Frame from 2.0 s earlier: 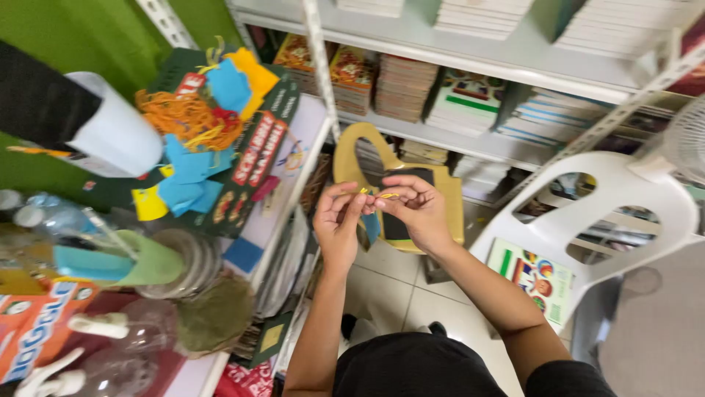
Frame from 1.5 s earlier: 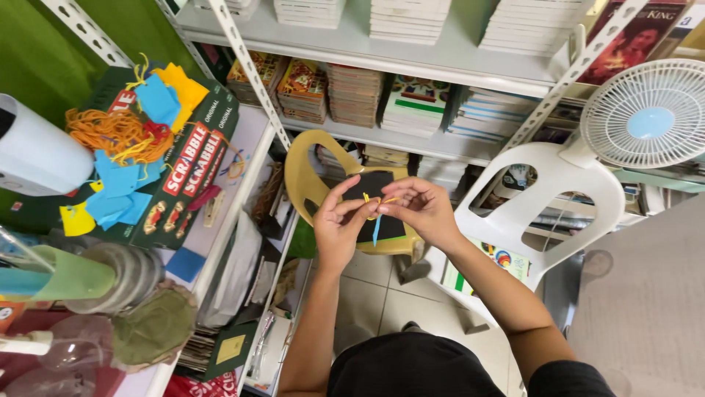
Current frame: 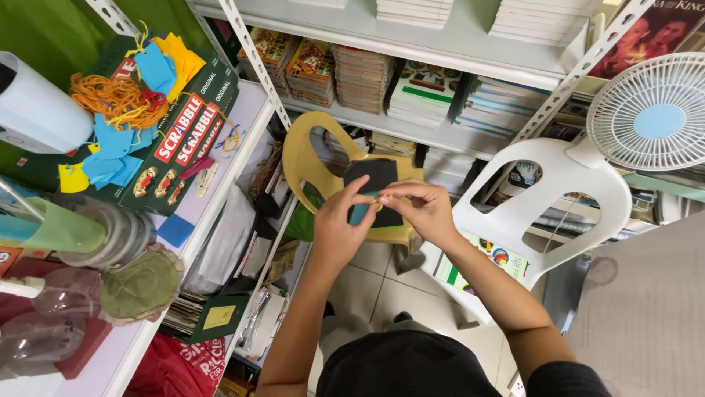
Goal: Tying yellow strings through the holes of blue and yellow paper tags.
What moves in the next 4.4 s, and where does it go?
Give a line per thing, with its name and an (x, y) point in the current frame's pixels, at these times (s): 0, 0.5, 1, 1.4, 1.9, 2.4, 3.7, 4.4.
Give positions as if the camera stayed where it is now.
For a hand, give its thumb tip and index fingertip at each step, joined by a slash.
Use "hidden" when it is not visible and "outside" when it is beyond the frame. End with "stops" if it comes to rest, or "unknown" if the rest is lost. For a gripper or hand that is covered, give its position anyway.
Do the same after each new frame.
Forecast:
blue paper tag: (361, 210) (327, 179) (306, 182) (291, 195) (300, 215) (330, 219) (367, 198) (343, 220)
yellow string: (379, 204) (358, 189) (314, 182) (310, 190) (304, 201) (336, 198) (357, 191) (331, 195)
left hand: (374, 204)/(364, 177) (345, 195)/(337, 183) (312, 193)/(298, 178) (294, 199)/(283, 189) (298, 200)/(287, 182) (327, 200)/(326, 185) (337, 193)/(339, 189) (324, 200)/(312, 175)
right hand: (387, 203)/(384, 194) (362, 195)/(363, 190) (328, 193)/(326, 189) (315, 195)/(311, 194) (314, 203)/(309, 200) (348, 197)/(340, 195) (382, 185)/(384, 175) (341, 203)/(337, 184)

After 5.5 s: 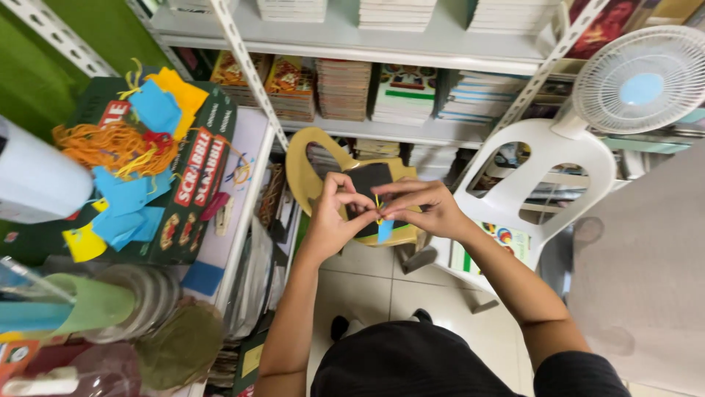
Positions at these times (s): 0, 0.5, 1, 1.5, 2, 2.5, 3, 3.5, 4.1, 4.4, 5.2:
blue paper tag: (386, 229) (450, 218) (499, 232) (493, 207) (435, 177) (382, 207) (373, 222) (383, 229) (407, 234) (404, 218) (430, 222)
yellow string: (379, 207) (456, 192) (497, 209) (491, 190) (446, 194) (401, 197) (373, 204) (384, 202) (399, 198) (410, 199) (426, 199)
left hand: (377, 213)/(353, 192) (447, 202)/(438, 173) (495, 204)/(477, 178) (487, 193)/(477, 173) (455, 190)/(463, 181) (401, 198)/(392, 193) (371, 205)/(354, 192) (380, 207)/(369, 199) (402, 209)/(394, 199) (410, 205)/(407, 199) (437, 210)/(422, 203)
right hand: (394, 217)/(386, 211) (465, 208)/(457, 205) (514, 202)/(511, 199) (500, 192)/(502, 185) (463, 185)/(461, 176) (410, 202)/(402, 194) (383, 210)/(377, 199) (393, 204)/(387, 200) (408, 198)/(399, 199) (419, 201)/(410, 199) (433, 197)/(425, 198)

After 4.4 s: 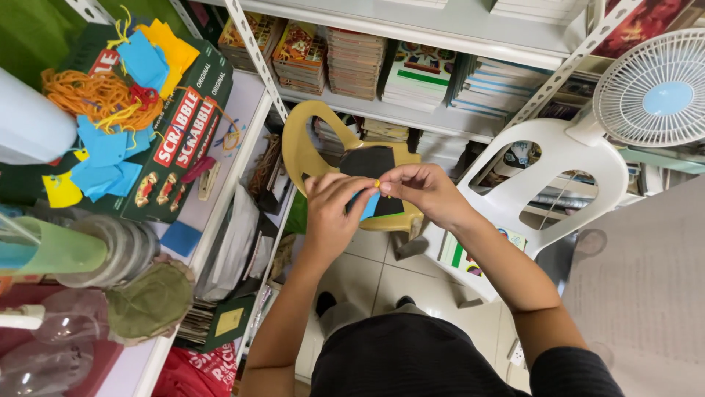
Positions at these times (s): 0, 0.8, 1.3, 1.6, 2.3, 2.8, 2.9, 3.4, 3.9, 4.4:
blue paper tag: (368, 204) (397, 211) (373, 205) (362, 205) (363, 204) (369, 202) (372, 205) (376, 215) (372, 217) (369, 219)
yellow string: (377, 184) (395, 186) (378, 184) (367, 184) (362, 180) (369, 187) (372, 190) (375, 191) (369, 196) (369, 194)
left hand: (374, 191)/(370, 184) (402, 199)/(388, 190) (373, 187)/(371, 183) (359, 181)/(357, 185) (353, 176)/(358, 182) (367, 185)/(363, 187) (369, 187)/(366, 190) (369, 193)/(363, 196) (364, 194)/(357, 198) (364, 193)/(356, 195)
right hand: (387, 187)/(380, 185) (404, 186)/(397, 186) (386, 186)/(382, 186) (378, 186)/(373, 185) (379, 177)/(368, 178) (379, 185)/(373, 182) (380, 187)/(376, 185) (382, 184)/(383, 180) (381, 191)/(374, 180) (377, 193)/(375, 192)

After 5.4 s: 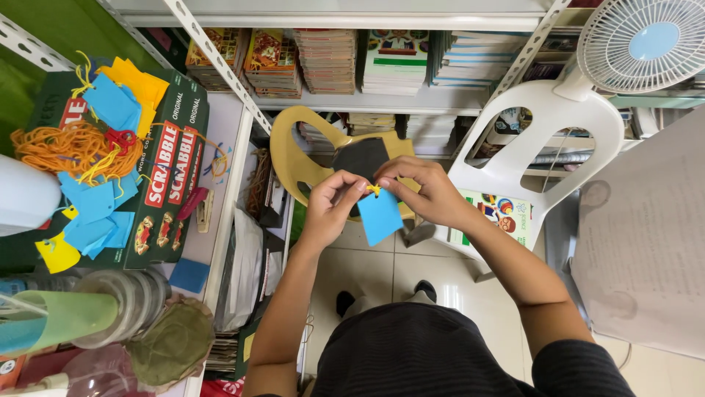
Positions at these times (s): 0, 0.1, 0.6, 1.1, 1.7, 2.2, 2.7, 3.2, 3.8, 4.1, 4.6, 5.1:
blue paper tag: (379, 216) (382, 210) (382, 199) (372, 203) (382, 209) (376, 218) (381, 218) (377, 226) (359, 223) (356, 230) (353, 241) (349, 234)
yellow string: (373, 189) (374, 188) (370, 186) (371, 189) (378, 199) (372, 199) (371, 189) (367, 190) (357, 189) (353, 192) (360, 213) (348, 195)
left hand: (362, 184)/(366, 186) (362, 184)/(367, 186) (360, 184)/(366, 186) (366, 190)/(357, 170) (371, 199)/(377, 190) (364, 196)/(368, 197) (356, 193)/(365, 189) (365, 204)/(369, 198) (345, 190)/(356, 186) (352, 195)/(354, 188) (354, 212)/(352, 200) (348, 204)/(343, 199)
right hand: (383, 185)/(379, 183) (382, 185)/(378, 182) (378, 193)/(377, 180) (379, 195)/(378, 182) (385, 202)/(385, 189) (381, 208)/(378, 197) (379, 197)/(379, 189) (374, 199)/(372, 193) (372, 200)/(372, 192) (367, 206)/(364, 198) (364, 214)/(356, 209) (359, 199)/(357, 195)

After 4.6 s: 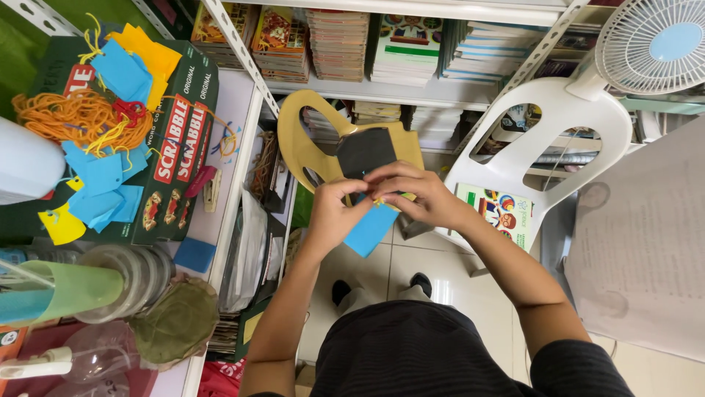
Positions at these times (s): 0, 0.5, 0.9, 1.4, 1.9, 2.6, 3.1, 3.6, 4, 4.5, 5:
blue paper tag: (370, 228) (367, 221) (355, 205) (340, 184) (373, 209) (395, 209) (427, 206) (421, 194) (420, 200) (396, 202) (369, 211)
yellow string: (379, 200) (368, 181) (354, 176) (355, 176) (372, 176) (395, 176) (421, 169) (423, 171) (414, 186) (387, 184) (355, 187)
left hand: (371, 198)/(370, 187) (368, 190)/(364, 184) (354, 188)/(353, 181) (350, 192)/(353, 178) (365, 181)/(360, 176) (390, 175)/(388, 171) (418, 176)/(418, 168) (422, 180)/(415, 174) (408, 187)/(404, 185) (370, 189)/(365, 188) (337, 191)/(331, 191)
right hand: (384, 201)/(377, 195) (378, 186)/(377, 181) (369, 183)/(365, 180) (372, 181)/(366, 177) (376, 184)/(371, 174) (404, 174)/(397, 175) (429, 165)/(418, 165) (429, 173)/(424, 174) (420, 185)/(419, 179) (407, 184)/(404, 180) (377, 186)/(377, 183)

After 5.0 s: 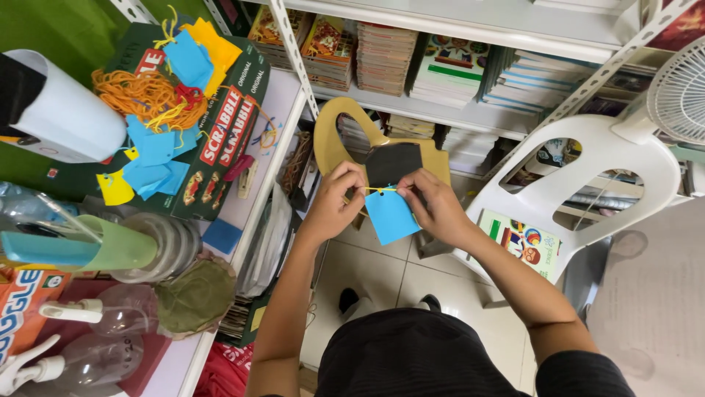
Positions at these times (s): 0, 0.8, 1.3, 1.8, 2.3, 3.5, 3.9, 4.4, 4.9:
blue paper tag: (391, 215) (319, 200) (287, 189) (255, 136) (199, 46) stops
yellow string: (381, 190) (303, 184) (265, 169) (229, 116) (172, 24) (176, 14) stops
yellow string: hidden hidden hidden hidden hidden (159, 83) (154, 71) outside (186, 71)
left hand: (364, 192)/(358, 190) (310, 186)/(309, 179) (257, 169)/(256, 159) (214, 108)/(210, 103) (146, 72)/(136, 67) (155, 90)/(149, 91) (160, 81)/(159, 81) (167, 92)/(155, 89) (162, 138)/(149, 141)
right hand: (402, 193)/(403, 189) (310, 188)/(306, 179) (285, 179)/(289, 170) (259, 119)/(255, 114) (197, 24)/(203, 13) (159, 87)/(150, 81) (147, 57)/(142, 57) outside (189, 71)/(180, 62)

